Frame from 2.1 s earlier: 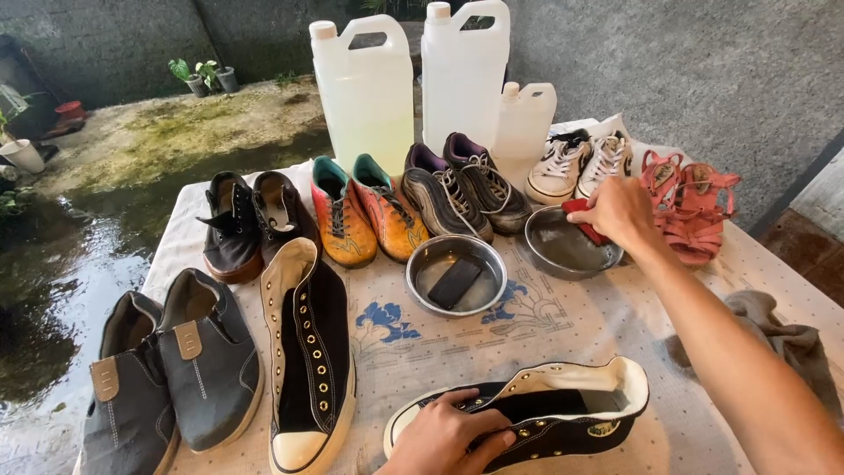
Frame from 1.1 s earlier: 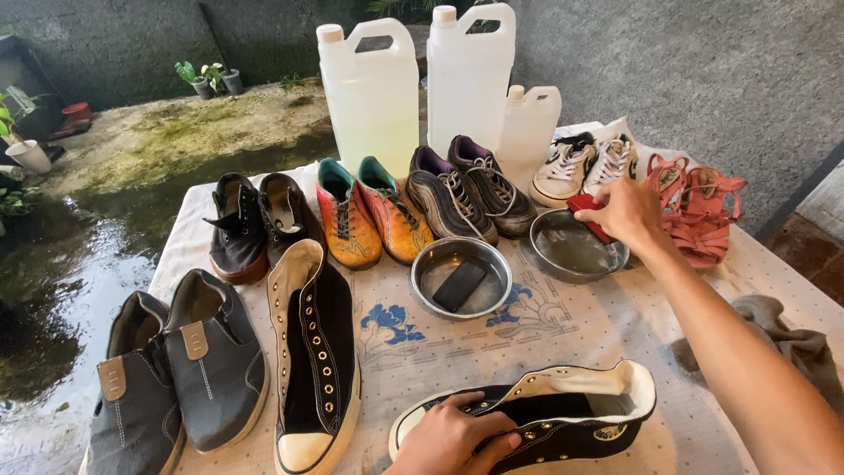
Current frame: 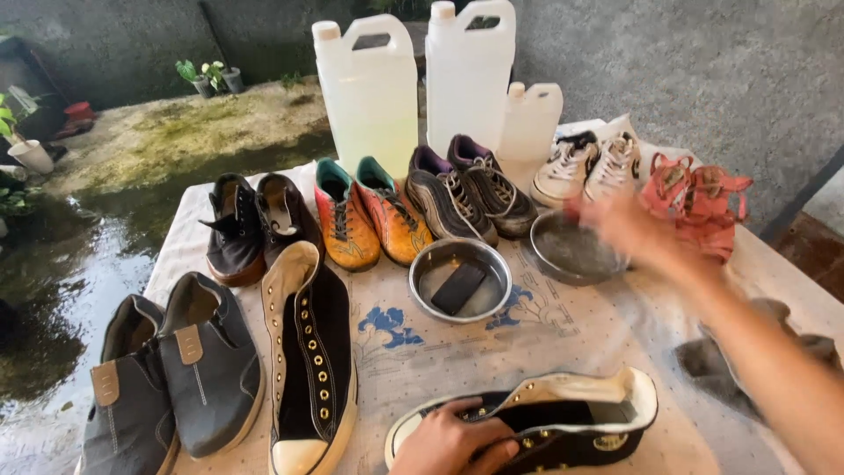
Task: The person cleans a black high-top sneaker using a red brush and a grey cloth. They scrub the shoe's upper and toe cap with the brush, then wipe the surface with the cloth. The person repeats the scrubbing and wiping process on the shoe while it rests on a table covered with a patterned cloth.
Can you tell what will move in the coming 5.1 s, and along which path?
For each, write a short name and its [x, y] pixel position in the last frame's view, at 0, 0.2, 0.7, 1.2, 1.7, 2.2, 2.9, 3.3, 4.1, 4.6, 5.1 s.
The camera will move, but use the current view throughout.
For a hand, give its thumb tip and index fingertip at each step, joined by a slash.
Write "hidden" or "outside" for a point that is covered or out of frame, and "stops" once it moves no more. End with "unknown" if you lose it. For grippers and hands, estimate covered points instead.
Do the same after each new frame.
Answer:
red brush: [580, 212] [581, 221] [603, 191] [595, 204] [605, 230] [602, 225] [599, 215] [615, 200] [584, 225] [581, 230] [588, 228]
right hand: [575, 200]/[592, 235] [579, 233]/[572, 211] [602, 203]/[594, 171] [597, 211]/[585, 187] [596, 217]/[579, 209] [584, 253]/[581, 198] [570, 219]/[599, 196] [591, 200]/[620, 176] [561, 243]/[588, 227] [558, 249]/[578, 212] [558, 237]/[586, 225]

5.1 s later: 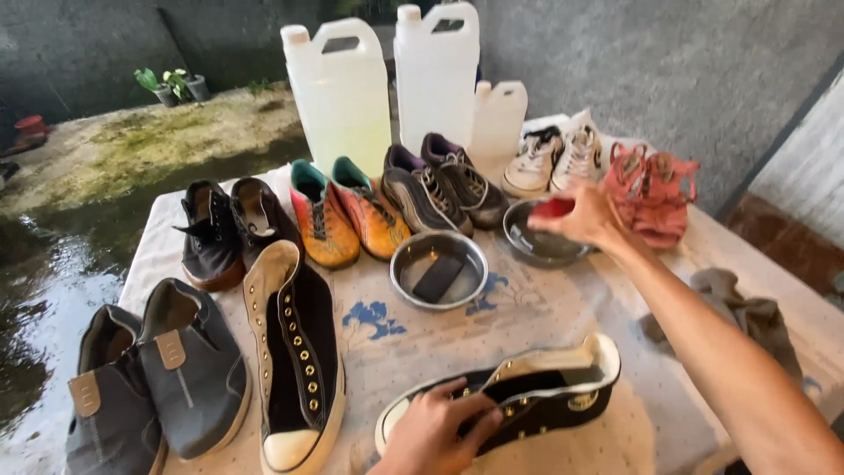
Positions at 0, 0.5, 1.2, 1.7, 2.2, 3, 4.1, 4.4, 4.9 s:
red brush: [554, 211] [579, 215] [581, 229] [592, 228] [598, 232] stops
black high-top sneaker: [508, 398] [509, 402] [532, 409] [541, 398] [548, 390] [514, 383] [534, 412] [530, 417] [530, 409]
left hand: [499, 414]/[495, 418] [498, 404]/[498, 406] [599, 379]/[562, 387] [569, 346]/[585, 329] [599, 411]/[548, 384] [520, 360]/[491, 379] [508, 367]/[525, 350] [545, 362]/[560, 300] [538, 325]/[512, 329]
right hand: [527, 221]/[552, 209] [557, 219]/[575, 188] [564, 239]/[584, 203] [580, 235]/[596, 203] [577, 240]/[603, 208] [562, 250]/[595, 210] [578, 247]/[606, 207] [569, 250]/[604, 209] [571, 251]/[604, 210]

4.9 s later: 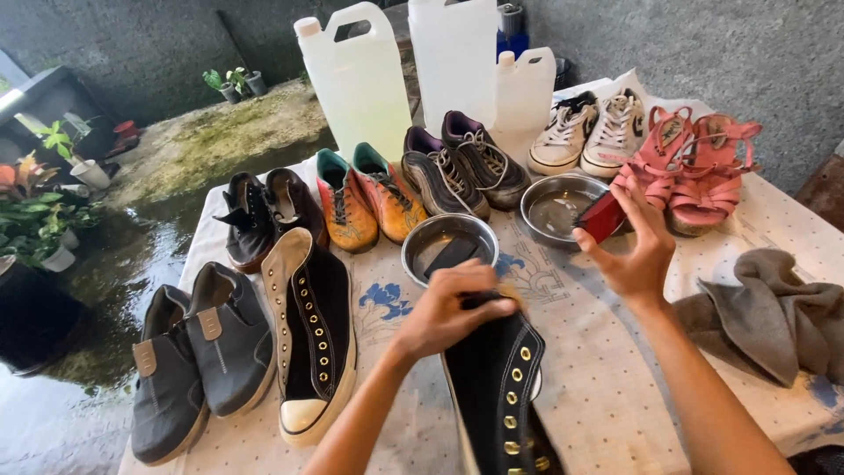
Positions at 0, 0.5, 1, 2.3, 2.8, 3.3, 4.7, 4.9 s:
red brush: [601, 216] [595, 219] [581, 220] [552, 199] [561, 193] [559, 201] [510, 463] [482, 466]
black high-top sneaker: [501, 393] [528, 418] [524, 418] [514, 421] [514, 433] [506, 436] [494, 416] [493, 421]
left hand: [515, 310]/[492, 313] [426, 341]/[440, 344] [430, 347]/[413, 352] [423, 355]/[441, 350] [426, 370]/[446, 368] [413, 371]/[433, 353] [417, 380]/[437, 389] [422, 390]/[437, 399]
right hand: [573, 233]/[613, 187] [574, 232]/[604, 189] [560, 233]/[587, 196] [527, 209]/[544, 190] [537, 207]/[553, 184] [537, 200]/[556, 186] outside/[508, 429] outside/[481, 425]

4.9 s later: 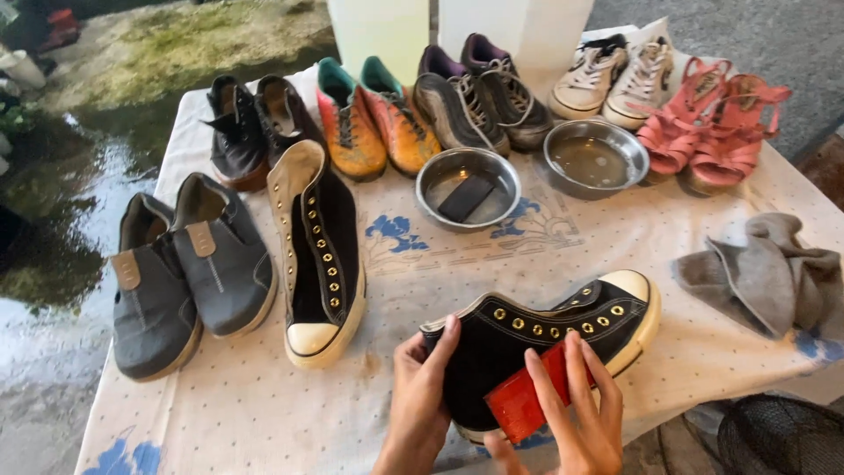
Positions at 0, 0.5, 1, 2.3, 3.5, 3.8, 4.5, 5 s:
red brush: [534, 392] [525, 393] [565, 354] [566, 338] [535, 370] [527, 381] [622, 340] [613, 341]
left hand: [457, 319]/[470, 329] [449, 318]/[440, 371] [445, 318]/[433, 369] [436, 317]/[428, 369] [443, 317]/[440, 371] [432, 305]/[444, 343] [432, 312]/[421, 365] [428, 309]/[421, 359]
right hand: [492, 423]/[531, 354] [491, 426]/[509, 373] [528, 379]/[560, 331] [517, 363]/[557, 319] [495, 412]/[523, 345] [497, 411]/[515, 358] [575, 368]/[613, 314] [566, 367]/[598, 317]

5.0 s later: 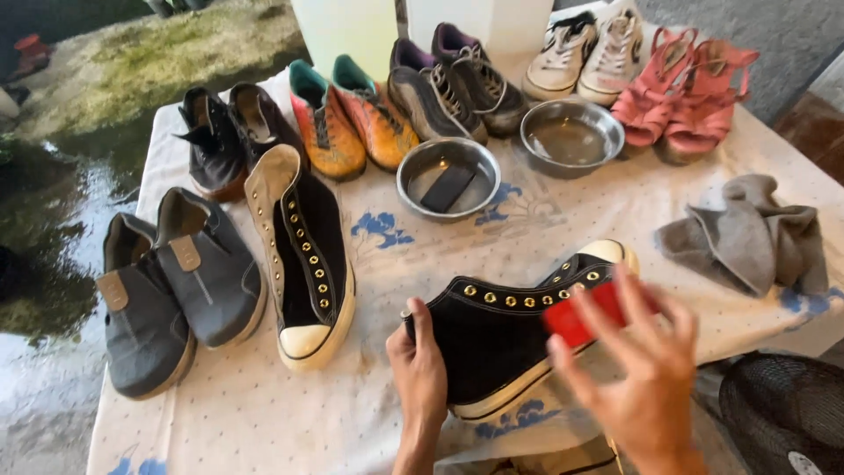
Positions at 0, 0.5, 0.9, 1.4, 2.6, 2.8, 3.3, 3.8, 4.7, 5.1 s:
red brush: [592, 314] [507, 367] [527, 339] [569, 316] [606, 287] [595, 295] [549, 321] [534, 320] [625, 304] [639, 291]
black high-top sneaker: [514, 332] [514, 326] [513, 331] [507, 339] [510, 343] [507, 346] [510, 341] [511, 346] [525, 354] [528, 358]
left hand: [414, 302]/[412, 351] [410, 303]/[410, 353] [409, 302]/[424, 333] [408, 308]/[456, 300] [413, 311]/[418, 360] [415, 312]/[461, 302] [410, 318]/[429, 349] [421, 321]/[464, 316] [445, 332]/[478, 315] [448, 349]/[440, 392]
right hand: [550, 344]/[576, 292] [469, 413]/[490, 352] [486, 370]/[515, 322] [539, 350]/[548, 304] [584, 320]/[608, 235] [574, 336]/[588, 264] [516, 348]/[548, 295] [504, 349]/[533, 296] [603, 336]/[622, 274] [616, 318]/[636, 261]

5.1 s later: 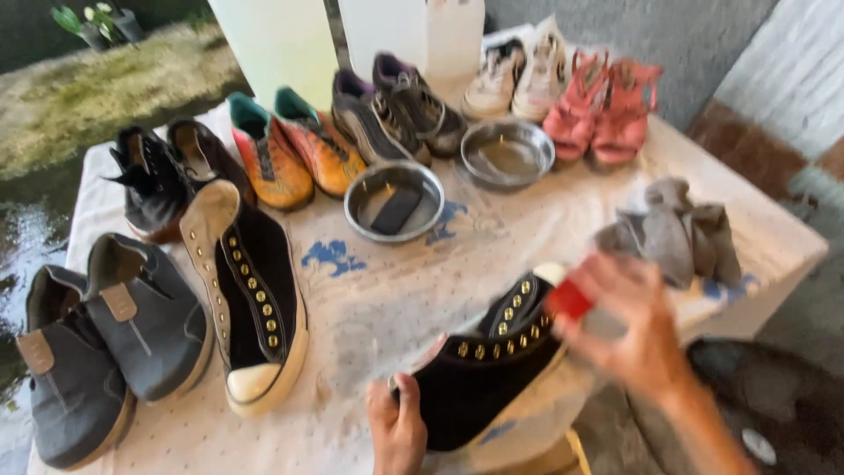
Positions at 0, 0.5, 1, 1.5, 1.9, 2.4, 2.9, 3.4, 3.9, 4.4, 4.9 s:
red brush: [572, 297] [563, 308] [575, 299] [580, 315] [578, 297] [581, 304] [629, 278] [576, 307] [570, 320] [584, 318] [513, 355]
left hand: [401, 373]/[398, 417] [400, 364]/[430, 340] [386, 362]/[392, 407] [401, 355]/[430, 335] [400, 360]/[431, 339] [400, 361]/[397, 409] [390, 347]/[386, 401] [410, 365]/[399, 413] [460, 373]/[461, 331] [441, 346]/[438, 367] [435, 348]/[432, 366]
right hand: [554, 325]/[567, 269] [550, 335]/[562, 290] [565, 330]/[581, 275] [554, 346]/[575, 292] [556, 325]/[581, 274] [566, 333]/[573, 283] [613, 325]/[635, 256] [547, 345]/[564, 285] [538, 358]/[561, 298] [545, 348]/[580, 299] [475, 382]/[505, 331]

